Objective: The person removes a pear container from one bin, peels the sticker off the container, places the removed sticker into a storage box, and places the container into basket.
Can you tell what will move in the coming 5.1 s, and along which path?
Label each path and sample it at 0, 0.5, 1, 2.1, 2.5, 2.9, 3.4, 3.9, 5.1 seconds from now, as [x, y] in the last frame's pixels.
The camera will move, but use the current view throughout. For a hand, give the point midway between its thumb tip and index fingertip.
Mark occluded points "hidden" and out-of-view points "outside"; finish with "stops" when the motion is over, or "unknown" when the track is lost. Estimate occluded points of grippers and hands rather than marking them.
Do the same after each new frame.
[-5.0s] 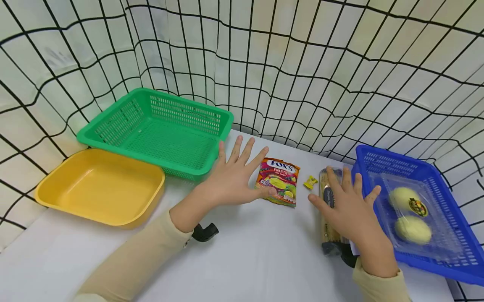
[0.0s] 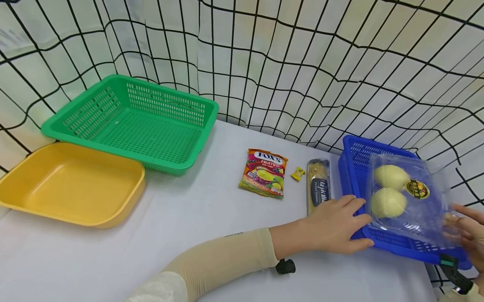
clear plastic container with two pears: hidden hidden [410, 184] [304, 189] [285, 197] [264, 214] [250, 225] [249, 226] [251, 229]
round black and yellow sticker: hidden hidden [422, 171] [313, 173] [292, 182] [271, 199] [256, 211] [255, 213] [256, 217]
left hand: [360, 231] [363, 202] [350, 171] [261, 163] [239, 180] [220, 203] [207, 209] [211, 226] [211, 224]

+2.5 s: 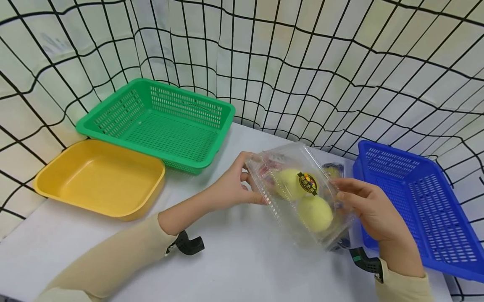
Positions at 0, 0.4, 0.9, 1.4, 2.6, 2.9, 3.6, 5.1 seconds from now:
clear plastic container with two pears: [301, 196] [280, 212] [267, 223] [265, 225] [267, 228] [267, 227] [266, 229] [267, 232]
round black and yellow sticker: [307, 183] [286, 199] [270, 210] [270, 213] [270, 216] [270, 216] [270, 217] [274, 223]
left hand: [255, 179] [236, 200] [223, 207] [227, 223] stops
right hand: [323, 189] [303, 197] [285, 202] [282, 200] [282, 199] [279, 200] [263, 214] [272, 220]

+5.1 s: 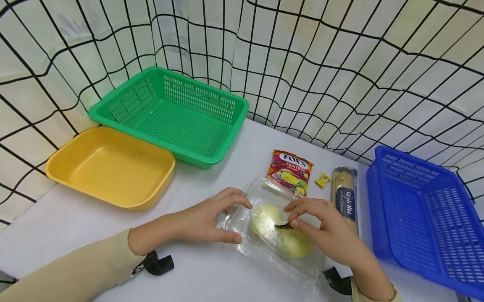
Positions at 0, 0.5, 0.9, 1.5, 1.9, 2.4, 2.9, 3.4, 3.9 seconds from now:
clear plastic container with two pears: [277, 234] [278, 235] [279, 235] [278, 237] [277, 237] [275, 240] [270, 242] stops
round black and yellow sticker: [284, 226] [289, 233] [305, 209] [256, 183] [215, 170] [170, 159] [140, 174] [137, 178] [137, 178]
right hand: [283, 222] [289, 224] [295, 197] [250, 180] [211, 170] [165, 162] [137, 173] [134, 174] [132, 174]

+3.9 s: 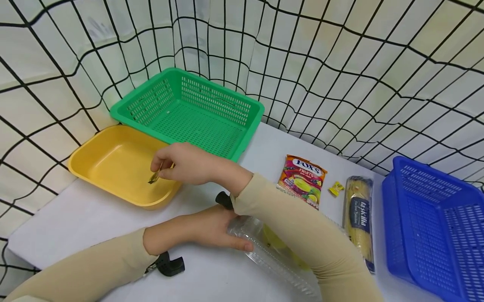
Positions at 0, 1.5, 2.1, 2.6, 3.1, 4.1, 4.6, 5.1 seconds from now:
clear plastic container with two pears: [280, 250] [286, 249] [289, 245] [289, 237] [284, 230] [279, 226] [279, 226] [283, 222]
round black and yellow sticker: [154, 177] [162, 190] stops
left hand: [244, 226] [248, 230] [248, 231] [249, 226] [242, 221] [235, 208] stops
right hand: [149, 173] [163, 174] [222, 170] [281, 192] [317, 224] [311, 241] [312, 241] [319, 241]

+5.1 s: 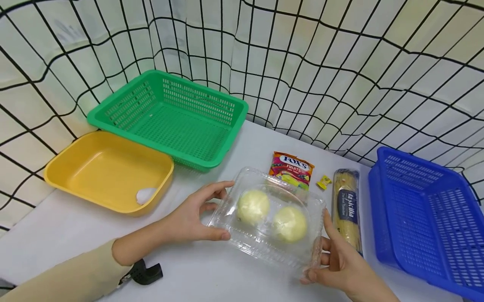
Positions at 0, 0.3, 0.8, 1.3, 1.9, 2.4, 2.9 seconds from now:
clear plastic container with two pears: [269, 220] [271, 214] [251, 171] [214, 127] [181, 107] [172, 110] [175, 120]
left hand: [222, 208] [222, 200] [195, 162] [160, 116] [130, 93] [127, 99] [133, 108]
right hand: [306, 236] [312, 229] [295, 188] [256, 144] [214, 119] [201, 122] [198, 131]

